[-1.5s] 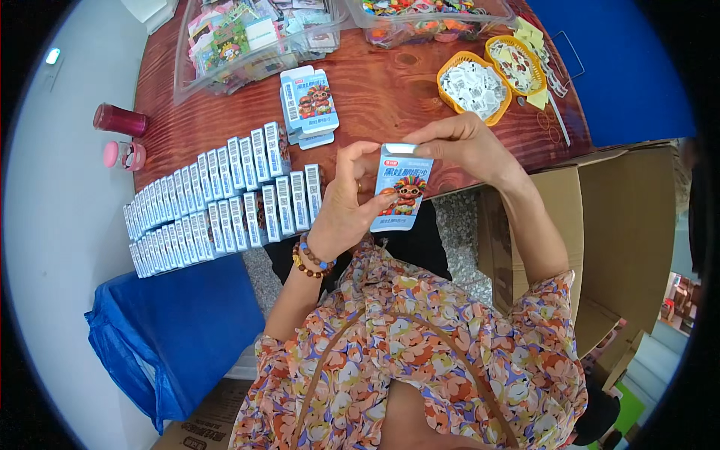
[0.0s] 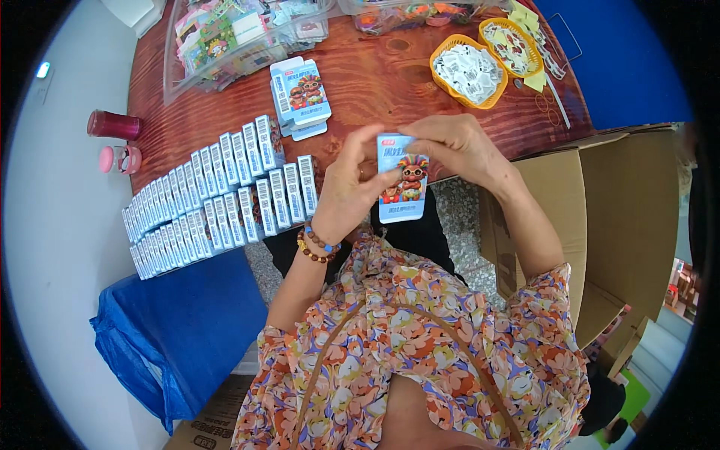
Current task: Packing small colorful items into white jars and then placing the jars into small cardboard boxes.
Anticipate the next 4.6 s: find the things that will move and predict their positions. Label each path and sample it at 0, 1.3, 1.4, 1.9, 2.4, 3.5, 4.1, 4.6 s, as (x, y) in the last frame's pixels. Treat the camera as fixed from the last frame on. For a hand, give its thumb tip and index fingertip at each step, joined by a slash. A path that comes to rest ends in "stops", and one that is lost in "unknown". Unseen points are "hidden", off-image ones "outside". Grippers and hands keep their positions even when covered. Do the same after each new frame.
light blue cartoon-printed cardboard box: (403, 178) (295, 130) (303, 118) (335, 114) (343, 107) (409, 194) stops
white card packet with teal edges: hidden (273, 1) outside (356, 79) (351, 94) hidden hidden (413, 189)
left hand: (396, 172)/(382, 133) (332, 147)/(269, 115) (332, 139)/(276, 109) (357, 130)/(301, 87) (368, 127)/(310, 82) (408, 214)/(392, 158) stops
right hand: (416, 150)/(401, 130) outside outside (390, 65)/(383, 53) (386, 99)/(374, 73) outside outside outside

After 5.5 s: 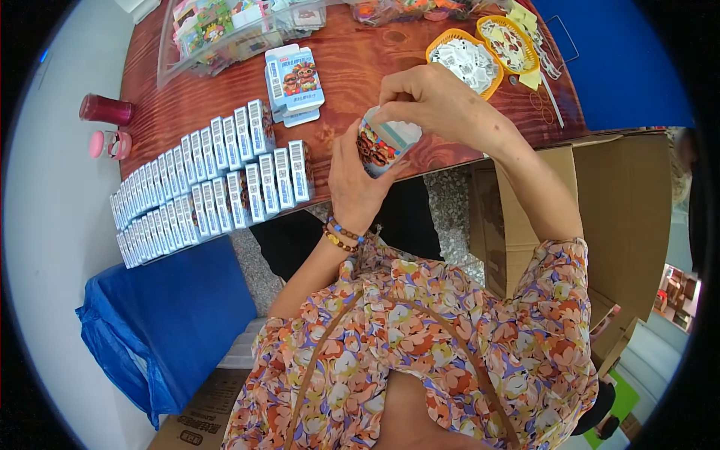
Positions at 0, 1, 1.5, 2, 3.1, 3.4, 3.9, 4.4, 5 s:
light blue cartoon-printed cardboard box: (384, 144) (394, 150) (400, 141) (400, 117) (387, 125) (390, 117) (379, 114) (398, 128) (403, 154)
white card packet with teal edges: (391, 135) (399, 144) (405, 135) (404, 111) (392, 120) (395, 110) (381, 105) hidden hidden
small white sachet: hidden hidden (471, 59) (443, 75) hidden hidden hidden hidden hidden
left hand: (402, 161)/(360, 120) (398, 173)/(374, 127) (410, 166)/(382, 115) (410, 143)/(380, 97) (404, 148)/(373, 106) (402, 142)/(367, 101) (403, 138)/(354, 101) (388, 144)/(361, 103) (391, 162)/(380, 129)
right hand: (381, 112)/(391, 111) (450, 58)/(458, 57) (467, 48)/(464, 50) (450, 67)/(447, 65) (511, 40)/(514, 41) (445, 75)/(442, 74) (417, 124)/(424, 101) (419, 138)/(420, 94) (427, 121)/(418, 112)

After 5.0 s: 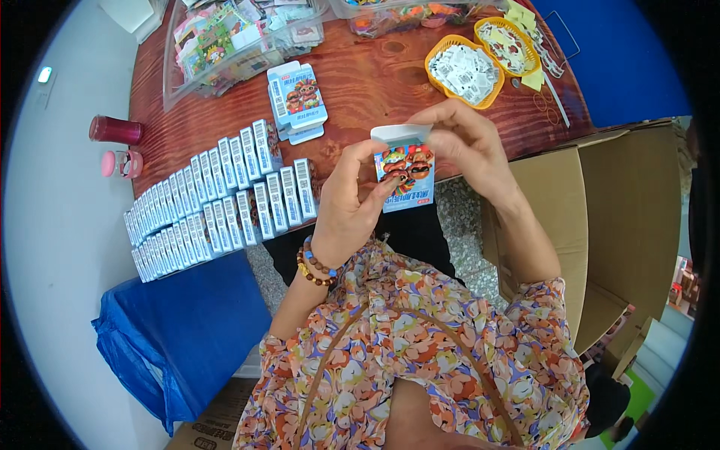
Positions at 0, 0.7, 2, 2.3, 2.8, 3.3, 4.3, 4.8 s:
light blue cartoon-printed cardboard box: (405, 171) (403, 180) (388, 181) (321, 168) hidden hidden (310, 183) (310, 183)
light blue cartoon-printed cardboard box: (298, 98) (298, 98) (298, 98) (298, 98) (300, 99) (329, 86) (389, 142) (372, 137)
left hand: (393, 179)/(381, 146) (395, 182)/(368, 140) (382, 189)/(375, 155) (335, 174)/(327, 145) (339, 186)/(319, 152) (336, 172)/(311, 140) (400, 172)/(349, 112) (391, 162)/(345, 115)
right hand: (426, 137)/(417, 128) (424, 147)/(406, 137) (413, 161)/(401, 150) (358, 178)/(342, 159) (306, 99)/(333, 87) (339, 80)/(351, 84) (394, 121)/(391, 123) (402, 122)/(401, 102)

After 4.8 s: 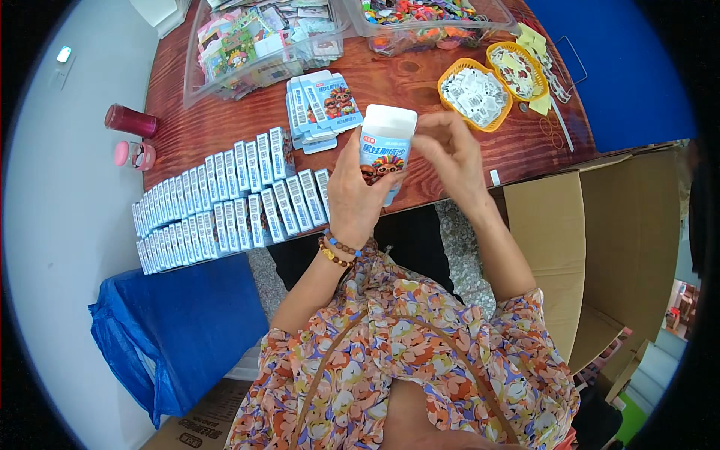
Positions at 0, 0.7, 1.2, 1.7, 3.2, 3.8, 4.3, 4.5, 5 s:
light blue cartoon-printed cardboard box: (385, 152) (408, 191) (409, 193) (409, 203) (353, 160) (244, 161) (273, 144) (283, 134) (299, 130)
purple picture card packet: hidden hidden hidden hidden hidden hidden (322, 22) (325, 2) (313, 12)
left hand: (401, 177)/(360, 129) (401, 198)/(390, 155) (399, 201)/(390, 164) (401, 207)/(379, 159) (386, 174)/(324, 122) (308, 175)/(254, 147) (320, 164)/(265, 134) (327, 155)/(272, 123) (336, 153)/(283, 122)
right hand: (414, 140)/(414, 121) (429, 174)/(427, 166) (426, 143)/(417, 147) (424, 170)/(411, 161) (367, 148)/(354, 149) (328, 37)/(319, 19) (323, 7)/(322, 6) outside outside

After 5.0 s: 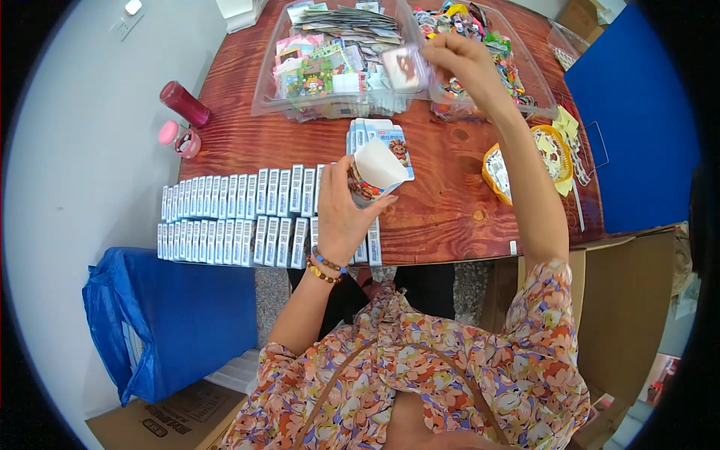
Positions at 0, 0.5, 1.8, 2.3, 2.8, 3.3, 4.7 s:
light blue cartoon-printed cardboard box: (374, 173) (408, 181) (448, 233) (451, 232) (442, 222) (436, 203) (444, 214)
purple picture card packet: (405, 69) (430, 175) hidden hidden hidden hidden hidden
left hand: (391, 199)/(354, 159) (414, 206)/(394, 153) (447, 259)/(439, 210) (451, 257)/(443, 199) (441, 248)/(435, 189) (443, 229)/(425, 177) (448, 239)/(433, 192)
right hand: (424, 54)/(422, 57) (445, 161)/(447, 158) (502, 172)/(507, 165) (505, 84)/(512, 83) (500, 75)/(502, 77) (502, 76)/(504, 78) (505, 174)/(513, 166)

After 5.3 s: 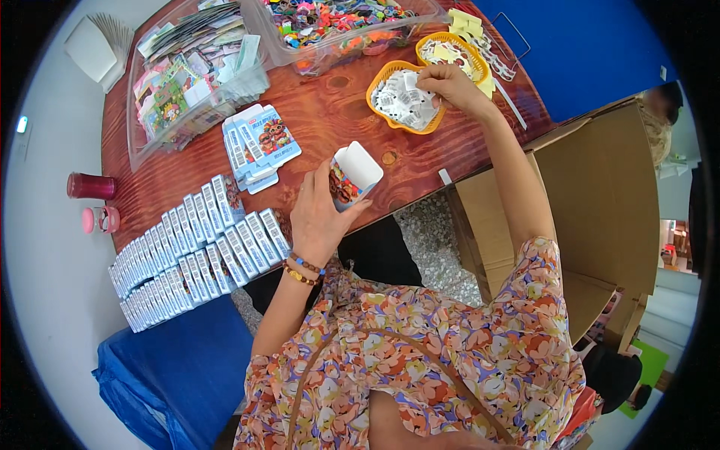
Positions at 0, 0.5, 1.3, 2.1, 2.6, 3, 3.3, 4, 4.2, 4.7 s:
light blue cartoon-printed cardboard box: (351, 178) (354, 154) (352, 169) (351, 178) (349, 173) (344, 169) (352, 181) (350, 214) (352, 219) (357, 220)
small white sachet: (413, 83) (388, 102) hidden hidden hidden hidden hidden hidden hidden hidden
small yellow paper slip: hidden hidden hidden (457, 44) (354, 161) hidden hidden hidden hidden hidden
left hand: (366, 203)/(330, 160) (366, 183)/(330, 144) (367, 191)/(329, 152) (367, 200)/(329, 160) (367, 192)/(327, 155) (367, 189)/(319, 157) (348, 197)/(321, 161) (344, 223)/(330, 195) (347, 222)/(324, 191) (350, 224)/(327, 185)
right hand: (419, 83)/(418, 89) (394, 96)/(395, 105) (429, 59)/(433, 60) (459, 44)/(461, 42) (362, 153)/(360, 140) (369, 180)/(369, 160) (375, 172)/(367, 148) (364, 175)/(352, 170) (362, 182)/(352, 178) (369, 192)/(353, 185)

